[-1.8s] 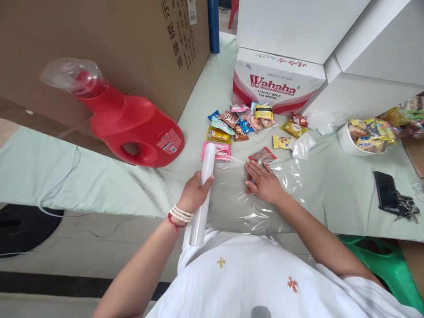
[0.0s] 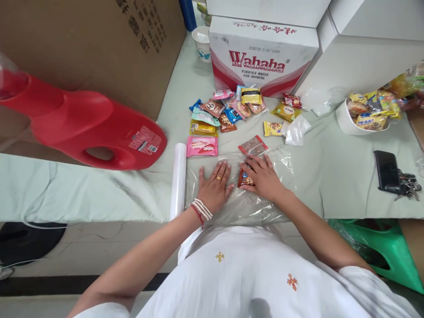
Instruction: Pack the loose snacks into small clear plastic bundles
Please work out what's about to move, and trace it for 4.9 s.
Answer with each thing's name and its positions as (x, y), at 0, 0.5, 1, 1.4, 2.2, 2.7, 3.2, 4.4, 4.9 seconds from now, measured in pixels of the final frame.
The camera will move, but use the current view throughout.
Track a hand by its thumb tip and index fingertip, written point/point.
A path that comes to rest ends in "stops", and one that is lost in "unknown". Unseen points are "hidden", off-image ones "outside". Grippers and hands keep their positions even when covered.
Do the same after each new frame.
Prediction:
brown cookie snack packet: (248, 177) (257, 183) (256, 183) (256, 183) (252, 180) (255, 181) (261, 180) (287, 162) (322, 130)
clear plastic wrap sheet: (242, 185) (243, 186) (254, 189) (255, 175) (254, 177) (256, 179) (266, 176) (287, 162) (322, 130)
left hand: (233, 183)/(234, 167) (224, 185)/(227, 169) (228, 216)/(231, 218) (226, 175)/(223, 181) (227, 172)/(231, 163) (226, 179)/(221, 176) (260, 173)/(264, 174) (266, 170)/(264, 162) (169, 180)/(166, 173)
right hand: (242, 187)/(241, 166) (262, 200)/(260, 178) (286, 206)/(286, 209) (282, 175)/(285, 182) (258, 180)/(250, 180) (264, 192)/(246, 186) (274, 190)/(262, 185) (299, 161)/(296, 159) (347, 125)/(353, 125)

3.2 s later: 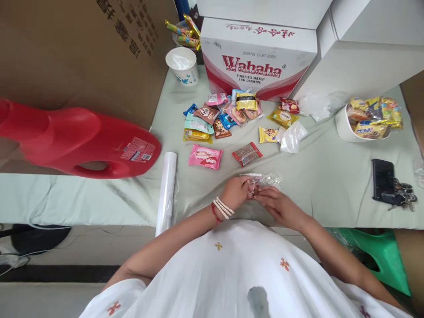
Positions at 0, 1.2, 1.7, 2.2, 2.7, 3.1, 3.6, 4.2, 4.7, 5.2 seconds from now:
roll of clear plastic wrap: (166, 193) (166, 193) (166, 193) (166, 193) (169, 193) (179, 190) (199, 190) (193, 176) (193, 195) (195, 194)
brown cookie snack packet: (254, 188) (280, 172) (319, 138) stops
clear plastic wrap sheet: (258, 185) (280, 172) (319, 138) stops
clear plastic wrap sheet: hidden hidden hidden hidden hidden hidden hidden (234, 182) (240, 187) (240, 194)
white paper bowl of snacks: (366, 121) (366, 121) (365, 120) hidden hidden hidden (395, 115) stops
left hand: (252, 183)/(257, 183) (253, 189)/(253, 177) (161, 191)/(158, 184) unknown
right hand: (265, 200)/(254, 195) (291, 173)/(289, 169) (345, 132)/(352, 132) unknown

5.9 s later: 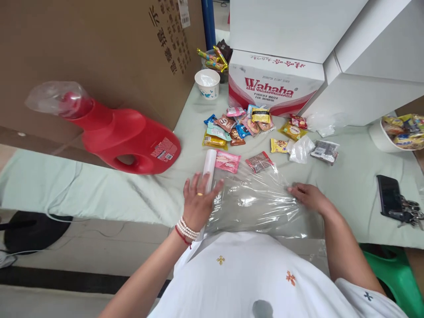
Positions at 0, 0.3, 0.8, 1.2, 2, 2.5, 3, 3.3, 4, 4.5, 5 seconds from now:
roll of clear plastic wrap: (205, 190) (203, 194) (203, 194) (203, 194) (203, 194) (203, 194) (199, 198) (189, 205) (182, 195) (187, 200) (187, 200)
red-edged brown snack packet: (259, 163) (257, 163) (276, 154) (253, 127) (255, 144) (256, 156) (238, 189) (239, 190) (240, 188) (242, 189) (245, 190)
blue snack packet: (242, 130) (242, 130) (242, 130) (242, 130) hidden hidden hidden hidden hidden (261, 182) (254, 185)
yellow snack packet with dark stripe: (260, 115) (260, 115) (260, 115) (260, 115) (276, 118) stops
left hand: (213, 193)/(221, 182) (227, 203)/(235, 194) (221, 206)/(230, 197) (222, 205)/(229, 196) (222, 206)/(230, 196) (222, 206)/(230, 196) (206, 195)/(197, 188) (198, 199)/(194, 194) (190, 201)/(179, 191) (238, 207)/(248, 194) (215, 198)/(223, 190)
right hand: (290, 184)/(297, 193) (272, 162)/(259, 155) (274, 162)/(270, 149) (255, 140)/(251, 125) (255, 134)/(248, 125) (259, 169)/(254, 148) (235, 197)/(231, 180) (235, 195)/(231, 181) (236, 197)/(233, 181) (234, 197)/(227, 188) (266, 204)/(255, 198)

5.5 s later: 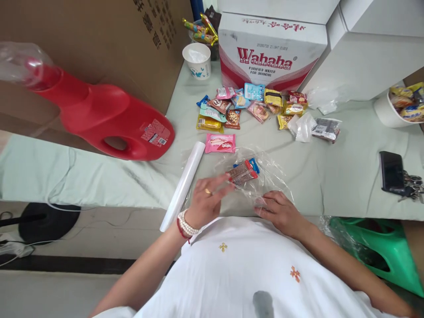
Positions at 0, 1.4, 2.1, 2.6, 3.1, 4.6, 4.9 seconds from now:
clear plastic wrap sheet: (255, 181) (260, 173) (245, 170) (240, 165) (243, 166) (248, 166) (246, 168)
left hand: (219, 193)/(235, 186) (241, 194)/(248, 194) (235, 189)/(230, 194) (216, 190)/(223, 185) (228, 173)/(228, 174) (232, 166)/(233, 162) (228, 170)/(233, 172)
right hand: (264, 211)/(253, 211) (285, 177)/(276, 176) (246, 159)/(243, 163) (244, 157)/(241, 159) (239, 158)/(244, 160) (248, 158)/(242, 161) (249, 180)/(242, 176)

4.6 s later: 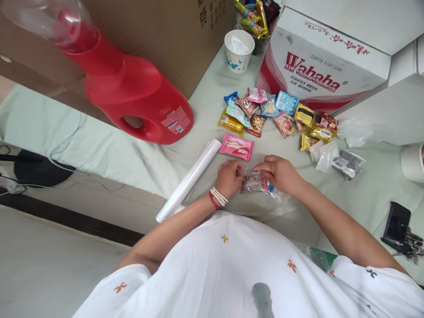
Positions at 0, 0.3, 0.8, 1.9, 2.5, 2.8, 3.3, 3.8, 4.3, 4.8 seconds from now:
clear plastic wrap sheet: (264, 187) (261, 187) (261, 187) (265, 186) (263, 184) (262, 180) (260, 180) (255, 178) (390, 165) (387, 153)
red-edged brown snack packet: (254, 182) (250, 184) (248, 188) (252, 183) (252, 184) (252, 184) (258, 180) (254, 179) (389, 168) (385, 157)
blue snack packet: (268, 185) (264, 182) (263, 181) (267, 182) (266, 181) (265, 180) (262, 176) (256, 175) (394, 164) (388, 149)
left hand: (241, 174)/(243, 170) (237, 178)/(241, 181) (235, 191)/(232, 190) (246, 181)/(244, 176) (245, 182)/(242, 178) (246, 185)/(242, 181) (248, 187)/(246, 185) (252, 185)/(246, 185) (238, 176)/(231, 170) (191, 184)/(184, 182)
right hand: (261, 173)/(254, 174) (256, 195)/(249, 188) (263, 194)/(249, 189) (283, 179)/(292, 166) (277, 198)/(273, 197) (279, 168)/(280, 168) (268, 177)/(261, 172) (251, 195)/(249, 175) (388, 174)/(396, 177) (391, 148)/(391, 155)

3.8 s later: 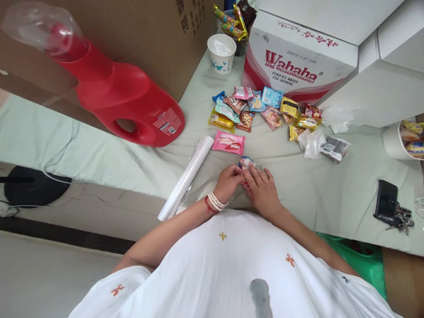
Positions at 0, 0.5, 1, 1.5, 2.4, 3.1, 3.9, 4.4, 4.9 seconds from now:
roll of clear plastic wrap: (186, 178) (186, 178) (186, 178) (186, 178) (211, 162) (228, 165) (225, 165) (228, 167) (240, 176)
brown cookie snack packet: (335, 148) (335, 148) (335, 148) (332, 147) (344, 154) stops
clear plastic wrap sheet: (335, 148) (335, 148) (335, 148) (332, 147) (344, 154) stops
clear plastic wrap sheet: (247, 167) (369, 144) (368, 135) (359, 146) stops
red-edged brown snack packet: (246, 168) (369, 147) (367, 138) (358, 147) stops
blue snack packet: (247, 163) (372, 142) (368, 130) (358, 143) stops
left hand: (246, 175)/(241, 176) (231, 166)/(224, 162) (187, 179)/(181, 177) (184, 174)/(178, 174) (215, 164)/(218, 169) (228, 164)/(236, 175) unknown
right hand: (247, 186)/(243, 166) (370, 152)/(378, 154) (373, 129)/(373, 135) (335, 147)/(335, 140) (240, 150)/(218, 158) (246, 140)/(237, 151) (250, 135)/(243, 143) (265, 133)/(262, 141) (250, 135)/(248, 142)

